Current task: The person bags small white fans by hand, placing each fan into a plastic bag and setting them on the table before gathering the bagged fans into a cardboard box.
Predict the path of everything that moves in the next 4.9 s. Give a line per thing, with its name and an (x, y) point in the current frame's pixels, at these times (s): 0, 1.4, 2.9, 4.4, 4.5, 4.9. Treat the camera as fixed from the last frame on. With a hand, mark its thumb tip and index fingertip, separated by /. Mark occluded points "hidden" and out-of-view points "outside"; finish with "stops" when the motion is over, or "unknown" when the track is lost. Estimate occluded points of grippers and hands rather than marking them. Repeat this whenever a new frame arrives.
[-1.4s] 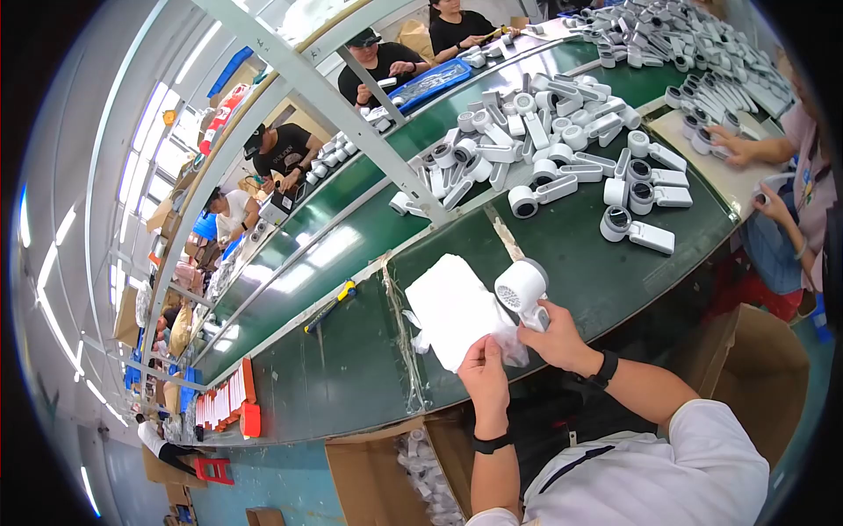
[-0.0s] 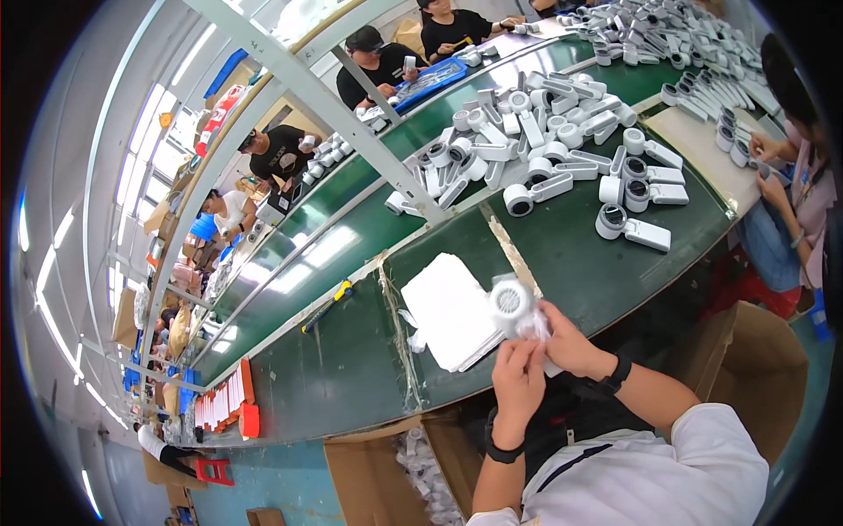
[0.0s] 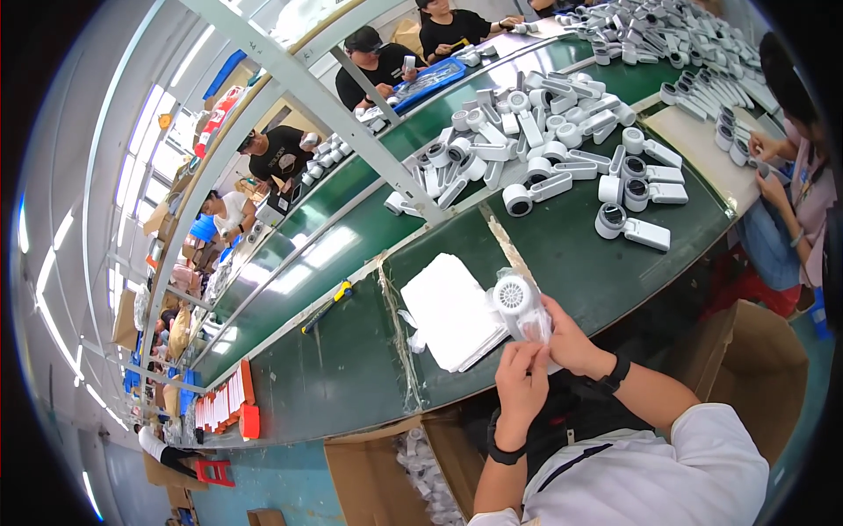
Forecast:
small white handheld fan: (522, 310) (360, 366) stops
small white handheld fan: (630, 227) (622, 227) (532, 294) (517, 321) (511, 325) (425, 351)
clear plastic bag: (522, 317) (360, 366) (353, 370) stops
clear plastic bag: hidden hidden (494, 346) (516, 328) (511, 331) (437, 358)
left hand: (544, 348)/(540, 346) (382, 373)/(348, 381) (462, 340)/(467, 338) (514, 359)/(503, 339) (517, 360)/(506, 338) (451, 377)/(452, 367)
right hand: (521, 335)/(521, 300) (633, 255)/(634, 224) (520, 332)/(525, 314) (524, 331)/(519, 305) (521, 341)/(518, 308) (509, 367)/(506, 361)

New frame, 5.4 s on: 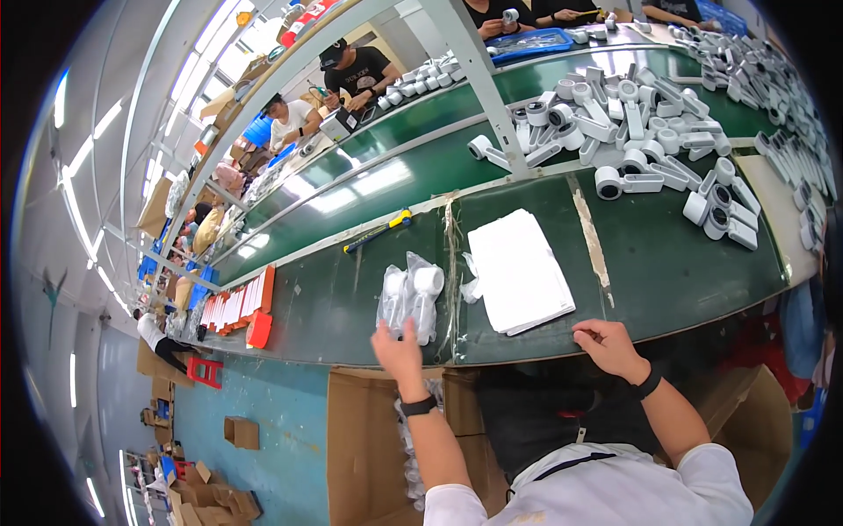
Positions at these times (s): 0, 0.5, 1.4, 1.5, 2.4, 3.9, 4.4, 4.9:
small white handheld fan: (728, 229) (728, 229) (718, 226) (706, 234) (594, 300) (605, 325) (594, 341) (586, 330)
left hand: (408, 324)/(380, 322) (393, 338)/(372, 323) (417, 322)/(402, 308) (476, 315)/(466, 299) (533, 298)/(533, 296) (536, 292)/(538, 291) (528, 282)/(525, 281) (552, 286)/(552, 282)
right hand: (578, 336)/(575, 330) (576, 336)/(574, 330) (720, 241)/(723, 220) (715, 246)/(715, 226) (576, 332)/(588, 302) (603, 351)/(604, 299) (601, 368)/(590, 307) (597, 359)/(596, 294)

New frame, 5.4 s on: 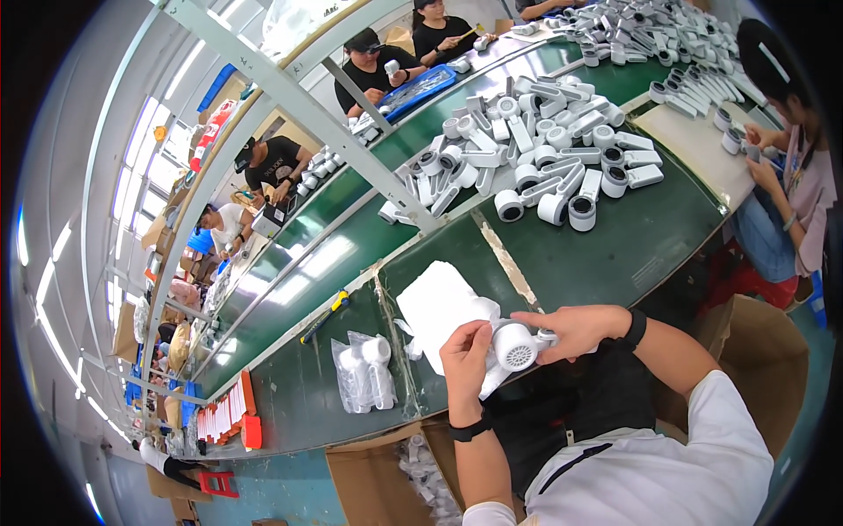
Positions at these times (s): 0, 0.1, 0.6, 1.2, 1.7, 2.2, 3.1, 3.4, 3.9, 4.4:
small white handheld fan: (522, 346) (518, 349) (520, 337) (515, 329) (502, 331) (455, 337) (438, 342) (325, 403) (337, 396) (341, 399)
clear plastic bag: (495, 345) (496, 352) (494, 324) (492, 329) (498, 331) (464, 339) (435, 347) (327, 404) (336, 396) (341, 399)
left hand: (488, 328)/(487, 324) (495, 333)/(493, 327) (506, 338)/(507, 330) (521, 360)/(534, 352) (503, 350)/(501, 330) (447, 354)/(464, 336) (448, 367)/(442, 353) (341, 416)/(330, 414) (343, 406)/(329, 412) (498, 368)/(488, 362)
right hand: (543, 364)/(521, 310) (538, 366)/(515, 324) (515, 352)/(515, 332) (520, 343)/(519, 300) (509, 344)/(507, 325) (527, 356)/(521, 348) (517, 389)/(510, 381) (535, 343)/(534, 341) (548, 324)/(549, 321) (600, 200)/(585, 190)

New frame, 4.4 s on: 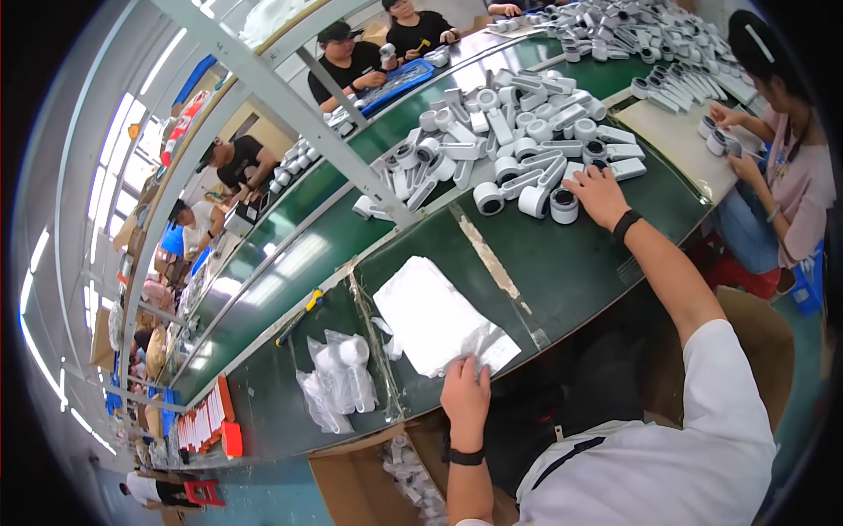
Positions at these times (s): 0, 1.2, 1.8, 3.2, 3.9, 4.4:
small white handheld fan: (568, 199) (514, 303) (494, 288) (497, 345) (481, 310) (465, 326)
clear plastic bag: (482, 350) (463, 319) (477, 322) (474, 315) (451, 295) (466, 324)
left hand: (483, 366)/(473, 360) (443, 333)/(446, 330) (463, 320)/(466, 317) (451, 321)/(451, 316) (495, 340)/(493, 337) (481, 351)/(476, 329)
right hand: (582, 194)/(568, 184) (515, 333)/(515, 310) (494, 321)/(498, 295) (526, 357)/(500, 291) (482, 326)/(482, 297) (475, 337)/(475, 306)

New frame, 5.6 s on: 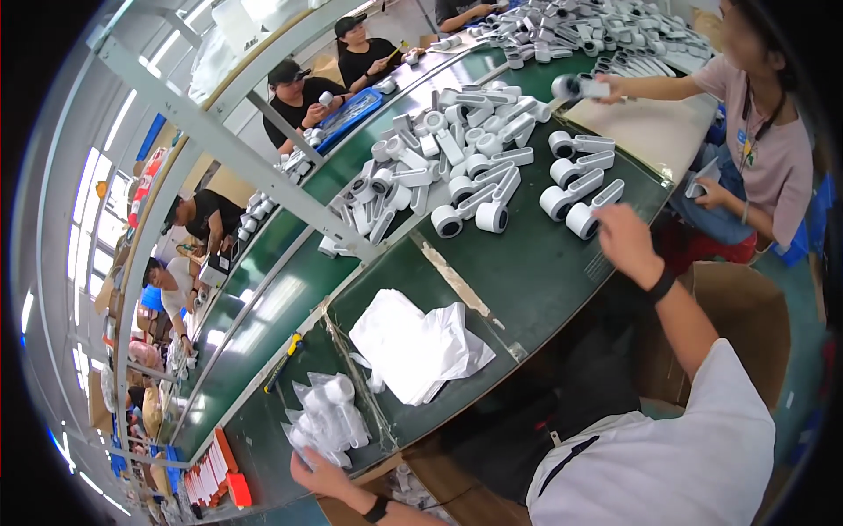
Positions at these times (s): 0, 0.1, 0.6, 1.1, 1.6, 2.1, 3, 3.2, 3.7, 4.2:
small white handheld fan: (591, 213) (598, 214) (562, 241) (535, 283) (514, 311) (420, 301) (414, 299) (417, 297) (460, 312) (471, 379)
clear plastic bag: (445, 342) (445, 342) (417, 339) (414, 340) (419, 338) (424, 347) (296, 352) (287, 373) (419, 344) (438, 351)
left hand: (314, 447)/(300, 451) (386, 403)/(365, 392) (382, 366)/(383, 351) (434, 361)/(425, 349) (417, 347)/(415, 343) (413, 339)/(411, 335) (281, 392)/(279, 388) (280, 407)/(276, 404) (425, 367)/(417, 362) (441, 374)/(423, 360)
right hand: (603, 237)/(593, 223) (626, 213)/(608, 194) (586, 256)/(584, 237) (557, 297)/(555, 280) (537, 326)/(533, 306) (440, 332)/(442, 299) (434, 327)/(439, 298) (441, 323)/(443, 293) (465, 348)/(466, 320) (503, 362)/(477, 324)

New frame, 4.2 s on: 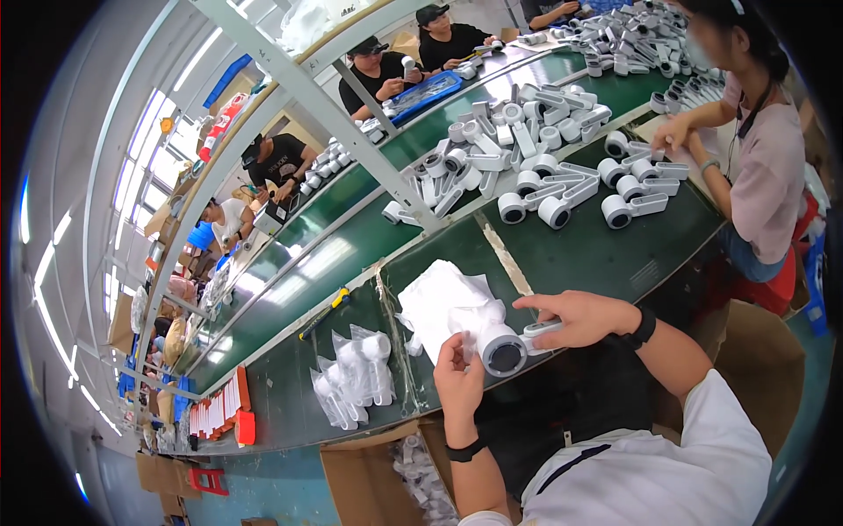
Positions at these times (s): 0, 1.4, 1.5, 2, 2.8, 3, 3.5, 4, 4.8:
small white handheld fan: (511, 350) (505, 362) (505, 362) (501, 314) (477, 330) (477, 334) (429, 354) (296, 429) (317, 406)
clear plastic bag: (479, 326) (487, 358) (487, 359) (488, 303) (473, 324) (476, 334) (443, 357) (297, 429) (318, 407)
left hand: (478, 349)/(464, 332) (471, 359)/(474, 344) (472, 360)/(475, 346) (495, 349)/(487, 330) (504, 357)/(490, 333) (495, 360)/(484, 335) (447, 379)/(442, 355) (320, 437)/(303, 442) (359, 382)/(332, 388)
right hand: (539, 346)/(522, 306) (525, 359)/(491, 316) (525, 361)/(490, 326) (509, 331)/(502, 308) (500, 341)/(495, 310) (499, 328)/(497, 318) (515, 343)/(513, 340) (524, 344)/(526, 344) (541, 323)/(543, 322)

